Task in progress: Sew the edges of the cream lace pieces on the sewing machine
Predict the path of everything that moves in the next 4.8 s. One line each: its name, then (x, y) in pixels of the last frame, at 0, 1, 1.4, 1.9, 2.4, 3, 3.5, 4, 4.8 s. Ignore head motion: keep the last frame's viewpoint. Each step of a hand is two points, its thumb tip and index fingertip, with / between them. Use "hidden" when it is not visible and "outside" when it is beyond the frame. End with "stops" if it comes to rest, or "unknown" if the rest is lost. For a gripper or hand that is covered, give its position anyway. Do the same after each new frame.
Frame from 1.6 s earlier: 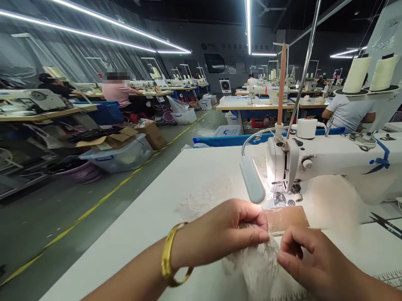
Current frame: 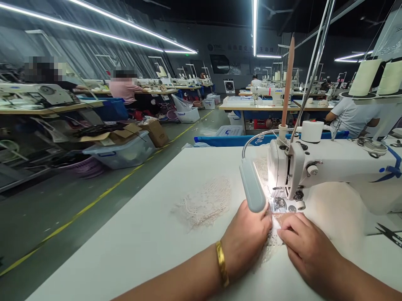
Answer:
cream lace piece: (270, 238) (272, 224) (272, 220) (273, 217) (273, 215) (272, 213) (271, 212) (271, 210) (271, 201)
left hand: (267, 220)/(268, 231) (281, 228)/(275, 215) (279, 228)/(275, 219) (271, 223)/(274, 232) (270, 224)/(274, 234) (269, 220)/(274, 229) (266, 219)/(268, 230) unknown
right hand: (295, 240)/(287, 252) (291, 233)/(286, 246) (290, 233)/(284, 244) (288, 232)/(280, 237) (289, 231)/(283, 241) (289, 227)/(276, 218) (289, 229)/(279, 232) (290, 230)/(275, 227) (288, 224)/(277, 213)

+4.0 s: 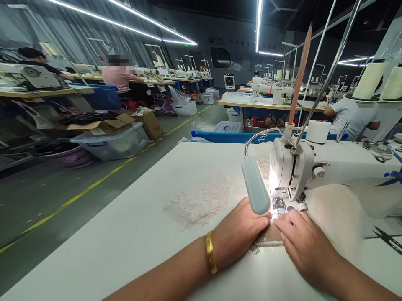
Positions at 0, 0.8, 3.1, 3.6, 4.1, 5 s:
cream lace piece: (271, 211) (271, 201) (247, 187) (247, 187) hidden hidden
cream lace piece: (199, 201) (199, 201) (210, 212) (271, 268) (266, 266) (273, 259)
right hand: (289, 231)/(273, 228) (287, 226)/(276, 214) (287, 235)/(278, 229) (284, 247)/(273, 248) (283, 247)/(286, 261) (281, 240)/(288, 246)

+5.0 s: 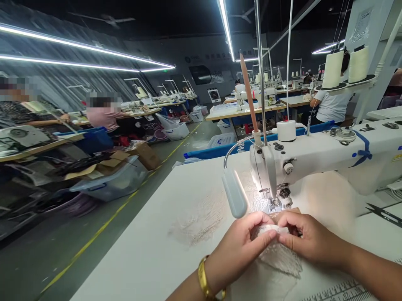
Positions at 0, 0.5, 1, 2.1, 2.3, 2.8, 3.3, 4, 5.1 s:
cream lace piece: (275, 255) (275, 257) (271, 265) (261, 242) (265, 242) (265, 243) (267, 238) (270, 229) (270, 219)
left hand: (276, 229)/(272, 237) (274, 227)/(266, 239) (271, 237)/(265, 254) (257, 204)/(258, 207) (260, 221)/(260, 224) (262, 223)/(268, 233) (265, 224)/(262, 237) (268, 225)/(269, 219) (270, 229)/(270, 229)
right hand: (277, 236)/(285, 241) (278, 231)/(283, 232) (280, 239)/(288, 244) (296, 239)/(290, 249) (297, 240)/(289, 249) (294, 238)/(272, 241) (293, 237)/(274, 241) (293, 235)/(278, 241) (290, 232)/(281, 240)

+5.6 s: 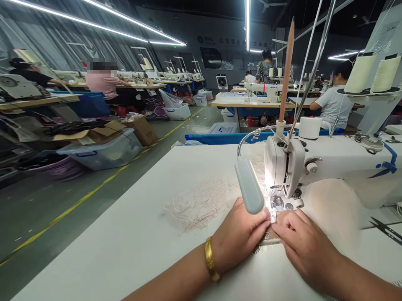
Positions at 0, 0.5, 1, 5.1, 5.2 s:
cream lace piece: (271, 215) (271, 211) (270, 206) hidden hidden
cream lace piece: (196, 205) (196, 205) (196, 205) (260, 281) (266, 273)
left hand: (268, 219)/(271, 227) (270, 219)/(271, 233) (270, 218)/(275, 226) (279, 246)/(274, 255) (278, 230)/(274, 240)
right hand: (290, 236)/(273, 238) (288, 233)/(283, 247) (287, 228)/(283, 238) (284, 257)/(271, 242) (278, 251)/(273, 240)

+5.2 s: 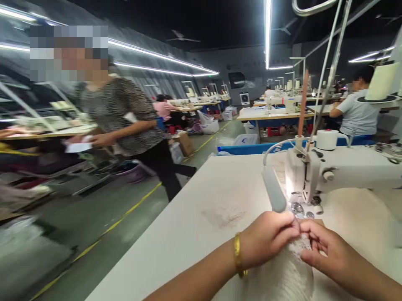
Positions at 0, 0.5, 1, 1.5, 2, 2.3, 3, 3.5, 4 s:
cream lace piece: (290, 268) (295, 259) (296, 259) (296, 266) (281, 243) (279, 242) (283, 239) (291, 237) (291, 229)
left hand: (300, 232)/(296, 241) (298, 225)/(295, 235) (296, 225)/(292, 234) (299, 235)/(291, 247) (296, 224)/(286, 220) (295, 223)/(284, 217) (284, 210)/(286, 211) (294, 229)/(294, 225) (293, 226)/(295, 216)
right hand: (301, 252)/(296, 242) (302, 241)/(302, 238) (303, 235)/(308, 238) (306, 243)/(312, 253) (308, 240)/(315, 247) (313, 236)/(305, 244) (319, 244)/(299, 244) (318, 241)/(297, 239) (317, 242)/(299, 242)

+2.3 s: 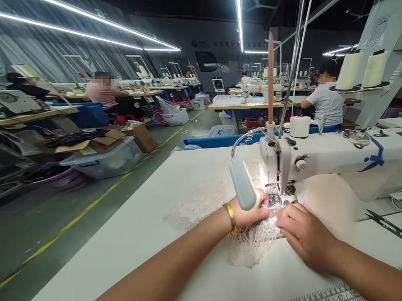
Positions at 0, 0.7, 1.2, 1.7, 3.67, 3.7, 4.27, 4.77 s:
cream lace piece: (254, 239) (258, 235) (266, 232) (267, 224) (268, 208) (268, 207) (267, 197) (266, 192)
left hand: (272, 215)/(260, 211) (260, 204)/(262, 206) (270, 222)/(270, 218) (269, 219)/(271, 209) (263, 219)/(271, 226) (263, 219)/(271, 226) (263, 214)/(272, 213) (263, 211)/(270, 212)
right hand: (288, 226)/(281, 235) (293, 233)/(275, 236) (292, 230)/(272, 232) (292, 231)/(275, 234) (285, 223)/(280, 233) (286, 223)/(280, 233) (284, 217)/(273, 213) (287, 213)/(277, 208)

